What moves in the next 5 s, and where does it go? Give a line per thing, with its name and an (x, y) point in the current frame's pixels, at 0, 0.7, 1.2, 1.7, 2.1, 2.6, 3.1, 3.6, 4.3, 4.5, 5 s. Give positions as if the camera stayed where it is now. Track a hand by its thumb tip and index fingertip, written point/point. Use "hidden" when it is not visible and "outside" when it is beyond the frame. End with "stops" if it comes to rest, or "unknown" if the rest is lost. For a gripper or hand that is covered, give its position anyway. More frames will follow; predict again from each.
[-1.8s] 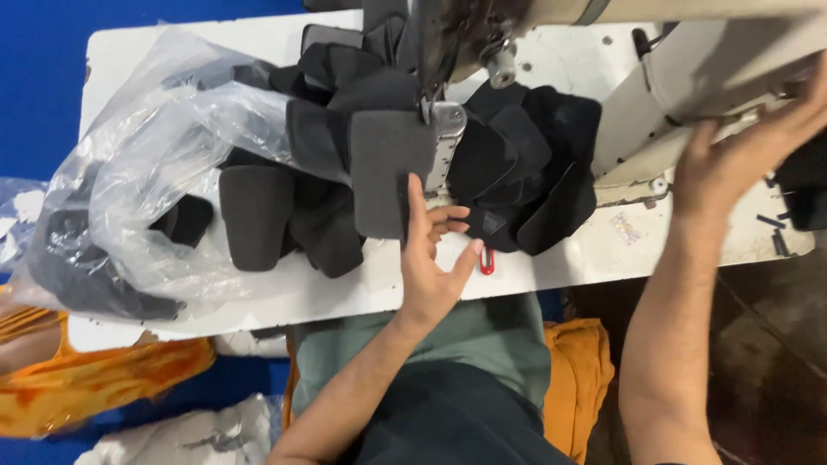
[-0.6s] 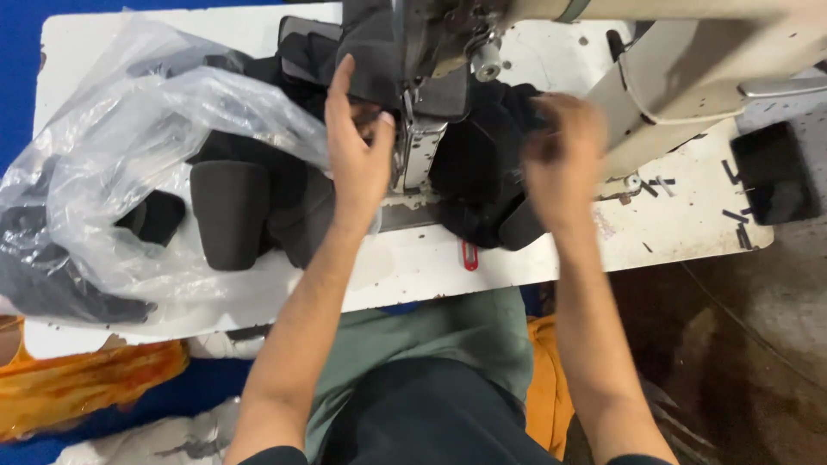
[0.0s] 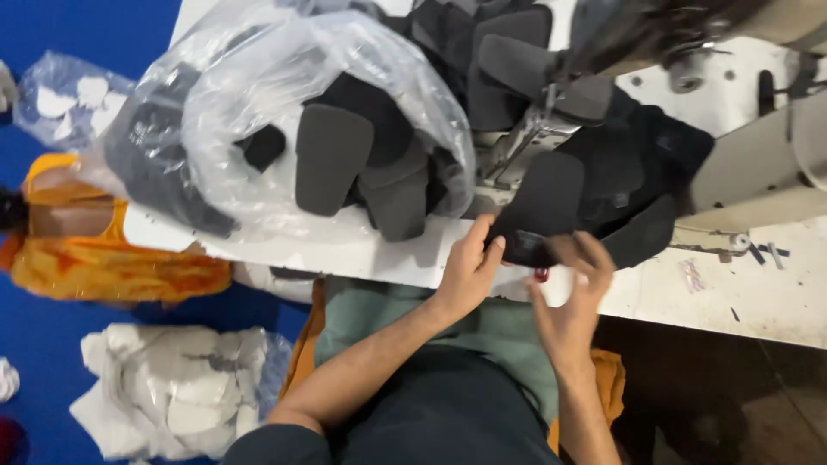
black fabric piece with logo: (540, 207) (487, 215) (515, 228) (518, 231) hidden hidden hidden hidden hidden hidden hidden
grey foam piece: (331, 158) (352, 154) (480, 217) (483, 218) (484, 215) (501, 224) (497, 231) (492, 232) (491, 245) (486, 243) (492, 234)
left hand: (503, 241)/(499, 227) (352, 137)/(350, 129) (460, 249)/(462, 229) (466, 253)/(463, 230) (468, 253)/(467, 229) (481, 257)/(481, 234) (477, 263)/(474, 250) (473, 259)/(470, 254) (473, 272)/(471, 267) (470, 270)/(468, 263) (472, 258)/(471, 253)
right hand: (512, 277)/(545, 237) (507, 248)/(499, 233) (505, 255)/(499, 240) (509, 256)/(500, 240) (499, 252)/(497, 240) (517, 254)/(514, 236) (516, 257)/(515, 239) (511, 257)/(516, 240) (507, 266)/(507, 247) (505, 265)/(506, 245) (508, 258)/(510, 240)

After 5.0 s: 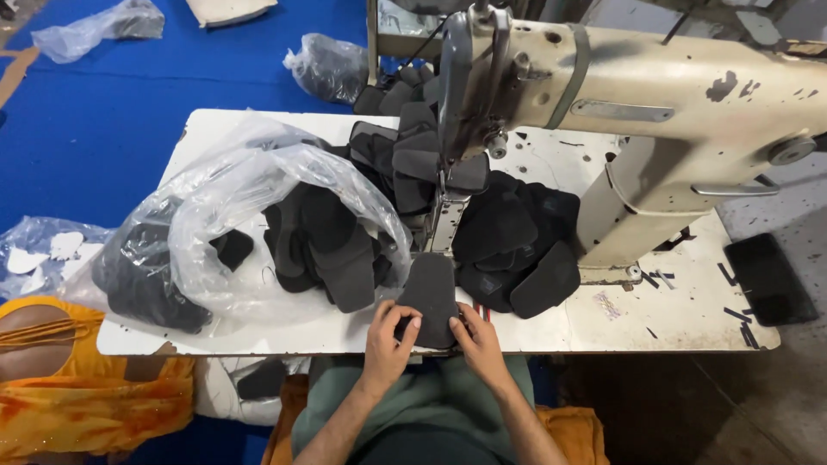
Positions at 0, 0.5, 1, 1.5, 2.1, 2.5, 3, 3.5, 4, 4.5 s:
grey foam piece: (429, 300) (423, 279) (416, 246) (411, 193) (412, 176) (415, 171) (408, 148) (387, 191) (388, 172) (383, 172)
left hand: (416, 319)/(415, 317) (408, 312)/(411, 297) (413, 282)/(414, 261) (416, 225)/(408, 190) (408, 208)/(410, 183) (413, 202)/(417, 177) (413, 183)/(410, 154) (413, 230)/(405, 197) (424, 203)/(412, 175) (422, 205)/(402, 172)
right hand: (452, 321)/(450, 307) (453, 305)/(450, 289) (446, 269)/(441, 257) (442, 206)/(458, 167) (663, 183)/(684, 151) (665, 190)/(710, 155) (668, 208)/(710, 164) (648, 191)/(703, 165) (655, 201)/(696, 164) (653, 206)/(694, 163)

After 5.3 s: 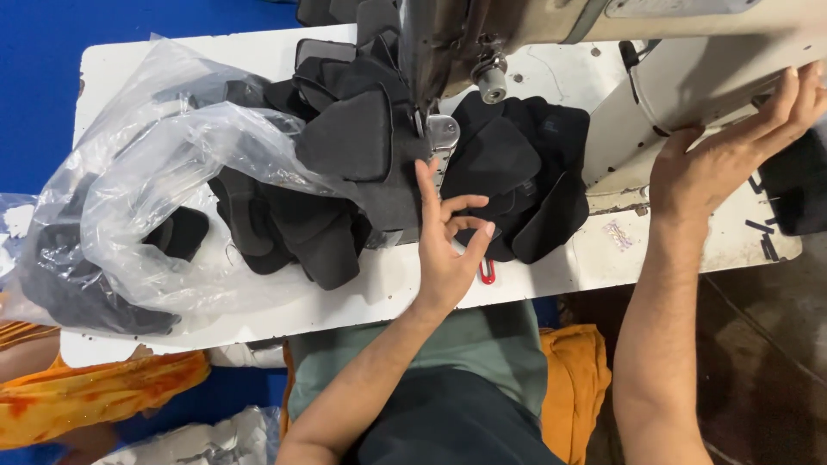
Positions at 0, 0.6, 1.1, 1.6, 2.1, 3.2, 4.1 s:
grey foam piece: (394, 191) (361, 104) (375, 101) (375, 101) hidden hidden hidden
black fabric piece with logo: (492, 159) (492, 159) (435, 170) (442, 247) (407, 221) hidden hidden
grey foam piece: (292, 200) (292, 200) (292, 200) (235, 190) (415, 261) (418, 255) (388, 156)
left hand: (488, 227)/(418, 162) (393, 146)/(365, 111) (314, 245)/(299, 222) (210, 223)/(188, 222) (413, 307)/(407, 282) (399, 302)/(395, 277) (402, 195)/(390, 154)
right hand: (707, 144)/(786, 81) (666, 117)/(716, 86) (501, 185)/(488, 163) (478, 274)/(474, 257) (446, 283)/(441, 262) (444, 280)/(434, 267) (434, 163)/(451, 104)

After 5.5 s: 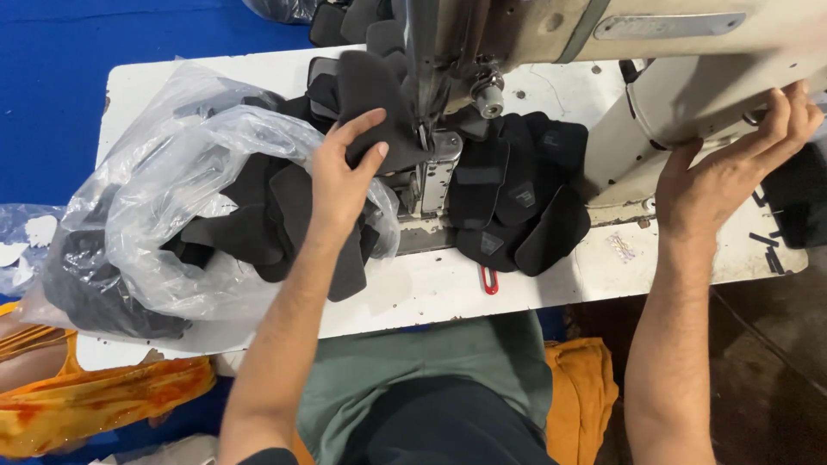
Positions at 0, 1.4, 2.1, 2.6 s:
grey foam piece: (379, 112) (357, 158) (391, 187) (384, 147)
left hand: (385, 148)/(380, 113) (414, 201)/(374, 154) (480, 253)/(416, 191) (428, 210)/(382, 166)
right hand: (705, 154)/(772, 103) (700, 166)/(763, 105) (699, 157)/(768, 111) (675, 144)/(751, 113)

